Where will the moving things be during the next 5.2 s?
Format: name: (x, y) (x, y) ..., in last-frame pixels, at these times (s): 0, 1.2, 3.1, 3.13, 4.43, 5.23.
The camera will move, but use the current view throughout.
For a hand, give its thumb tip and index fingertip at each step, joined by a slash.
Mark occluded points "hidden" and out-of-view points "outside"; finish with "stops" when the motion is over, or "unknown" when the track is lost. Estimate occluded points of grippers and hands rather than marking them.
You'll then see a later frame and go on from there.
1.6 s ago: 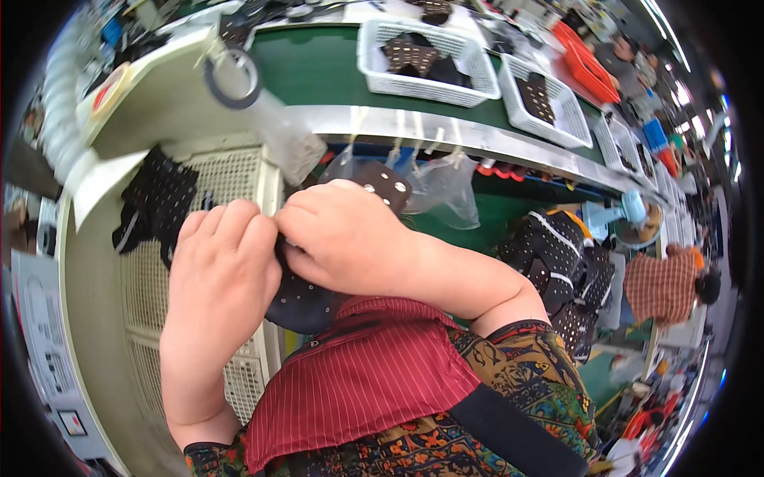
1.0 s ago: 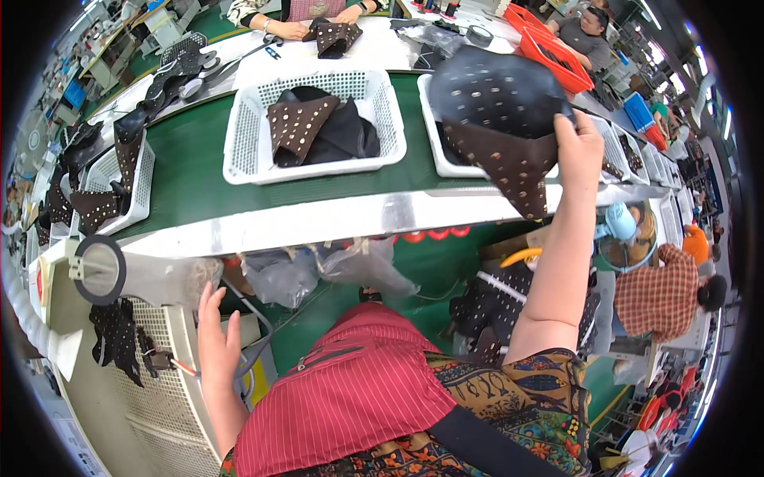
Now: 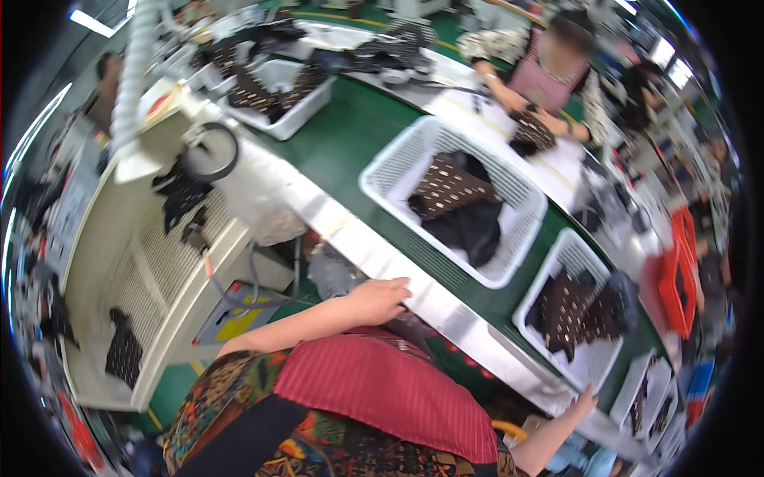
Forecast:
white plastic basket: (571, 312) (520, 243) stops
white plastic basket: (642, 399) (642, 399) (642, 385) (642, 381) (609, 328) (609, 328)
brown studded boot upper: hidden hidden (634, 393) (634, 393) (621, 338) (480, 348)
left hand: (401, 311)/(409, 295) (374, 320)/(381, 306) (402, 290)/(409, 256) (403, 290)/(409, 256) (402, 308)/(427, 266) (452, 248)/(490, 284)
right hand: (593, 387)/(595, 394) (554, 336)/(555, 338) (609, 391)/(608, 391) (606, 385)/(605, 386) (629, 359)/(629, 359) (410, 376)/(430, 372)

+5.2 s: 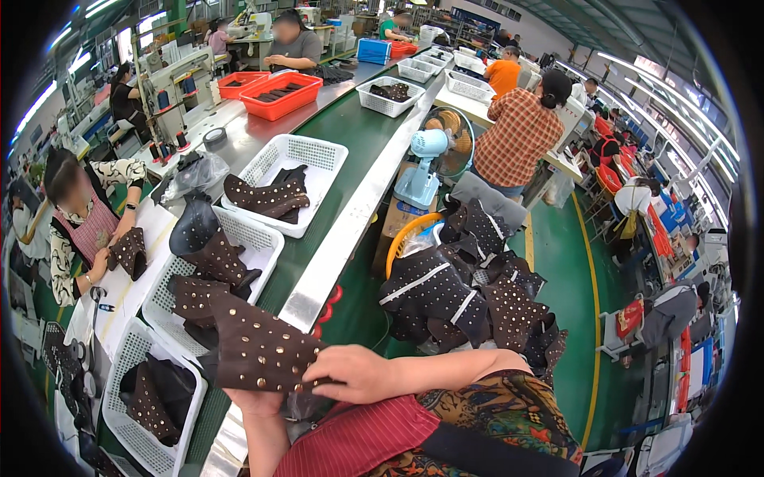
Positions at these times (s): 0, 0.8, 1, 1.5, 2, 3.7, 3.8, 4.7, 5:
brown studded boot upper: (263, 348) (320, 351) (327, 345) (338, 473) outside hidden hidden hidden hidden
left hand: (206, 366)/(235, 327) (281, 363)/(282, 350) (306, 384)/(302, 368) (320, 473)/(304, 467) outside unknown
right hand: (317, 392)/(307, 378) (381, 398)/(370, 389) (374, 338)/(360, 336) (324, 433)/(286, 429) outside unknown

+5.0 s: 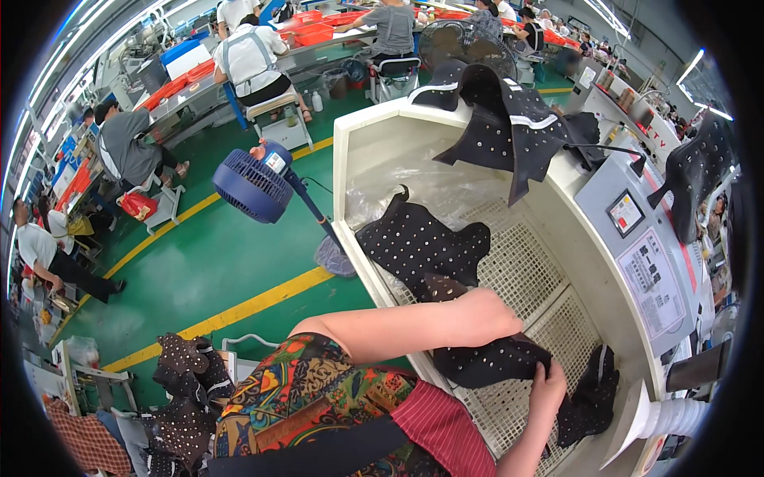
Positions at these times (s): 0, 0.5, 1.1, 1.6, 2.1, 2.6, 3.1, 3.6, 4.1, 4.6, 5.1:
brown studded boot upper: (483, 346) (496, 350) (501, 347) (501, 346) (502, 346) (500, 347) (501, 357) (493, 351) stops
black glue spray gun: (536, 444) (536, 444) (529, 440) (551, 412) (539, 409) (557, 401) (553, 431) (560, 450) (559, 464) (558, 469) (533, 456)
left hand: (502, 331)/(505, 328) (524, 343)/(517, 335) (524, 325)/(521, 318) (522, 318)/(521, 315) (521, 319)/(522, 315) (521, 327)/(522, 322) (526, 347)/(533, 333) (573, 411)/(576, 422) (578, 426)/(578, 440) (540, 426)/(552, 413) (476, 371)/(498, 349)
right hand: (543, 366)/(546, 365) (547, 378)/(565, 371) (515, 450)/(515, 450) (526, 430)/(542, 412) (523, 425)/(538, 416) (533, 418)/(550, 411) (530, 444)/(540, 432) (542, 470)/(539, 447) outside/(543, 453) outside/(542, 457) (515, 463)/(521, 451)

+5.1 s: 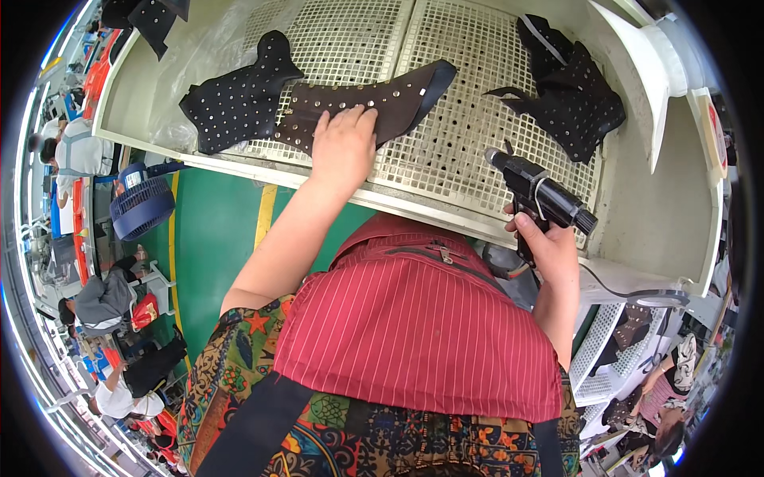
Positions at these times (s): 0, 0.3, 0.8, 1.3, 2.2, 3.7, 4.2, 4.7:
brown studded boot upper: (364, 112) (366, 114) (375, 100) (367, 117) (375, 116) (399, 110) stops
black glue spray gun: (540, 193) (530, 199) (512, 203) (468, 178) (415, 163) (436, 154) (452, 153) (486, 160)
left hand: (379, 145)/(374, 106) (381, 153)/(382, 104) (338, 91)/(337, 90) (329, 124)/(338, 113) (301, 127)/(303, 111) (328, 132)/(330, 127) (342, 133)/(346, 124) (364, 122)/(365, 115)
right hand: (518, 216)/(517, 196) (508, 223)/(510, 204) (493, 225)/(498, 209) (462, 212)/(460, 188) (414, 195)/(412, 169) (430, 184)/(434, 164) (440, 181)/(448, 164) (472, 191)/(475, 172)

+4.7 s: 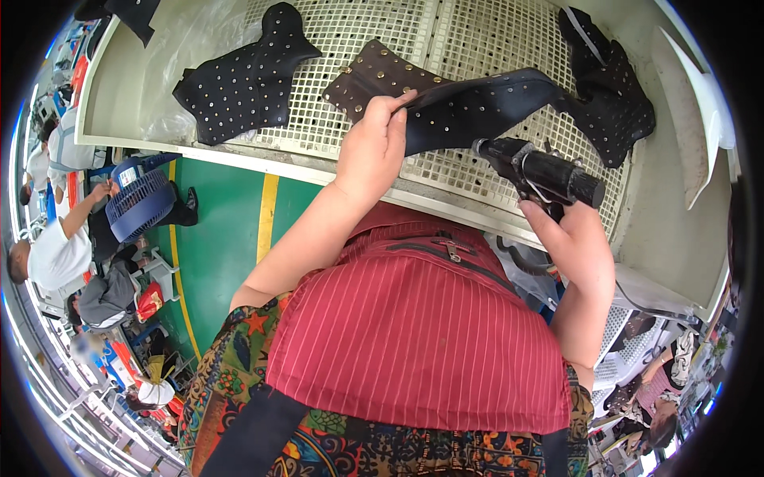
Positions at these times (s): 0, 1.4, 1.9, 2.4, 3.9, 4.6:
brown studded boot upper: (442, 105) (449, 95) (428, 118) (446, 102) (422, 83) (432, 82)
black glue spray gun: (540, 173) (595, 204) (570, 196) hidden (577, 187) (570, 125)
left hand: (402, 114)/(401, 104) (422, 69)/(423, 62) (419, 53)/(433, 40) (339, 90)/(329, 58) (406, 26)/(433, 27) (416, 21)/(421, 34)
right hand: (524, 207)/(526, 183) (567, 224)/(571, 214) (581, 189)/(595, 174) (505, 28)/(497, 31) (575, 205)/(583, 209) (560, 172)/(551, 147)

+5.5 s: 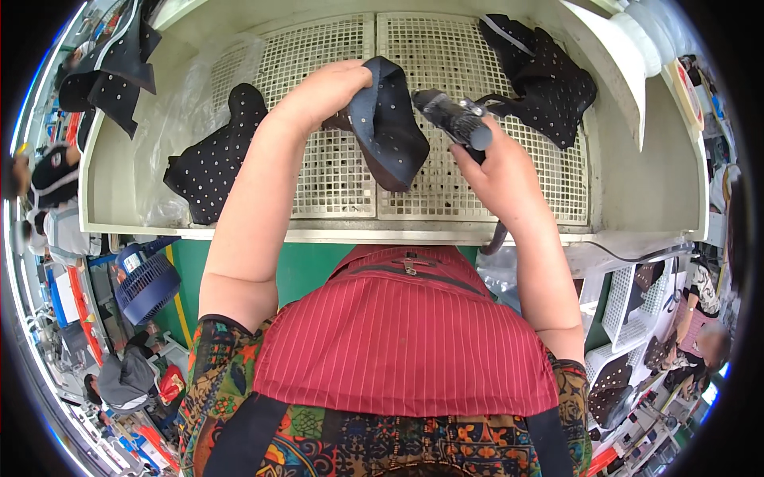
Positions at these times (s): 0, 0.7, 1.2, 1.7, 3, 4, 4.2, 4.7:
brown studded boot upper: (384, 122) (387, 137) (387, 145) (383, 151) (376, 150) (381, 141) (353, 152) (517, 337)
black glue spray gun: (454, 119) (465, 123) (476, 136) (498, 169) (510, 155) (484, 174) (503, 167) (598, 280)
left hand: (368, 77)/(378, 86) (376, 99)/(397, 89) (378, 116)/(394, 96) (369, 152)/(373, 131) (348, 135)/(357, 126) (367, 137)/(378, 125) (319, 102)/(331, 84) (550, 306)/(554, 287)
right hand: (456, 151)/(470, 123) (461, 154)/(474, 130) (475, 168)/(483, 144) (502, 203)/(508, 179) (503, 184)/(503, 177) (467, 206)/(485, 186) (484, 184)/(489, 186) (552, 323)/(580, 305)

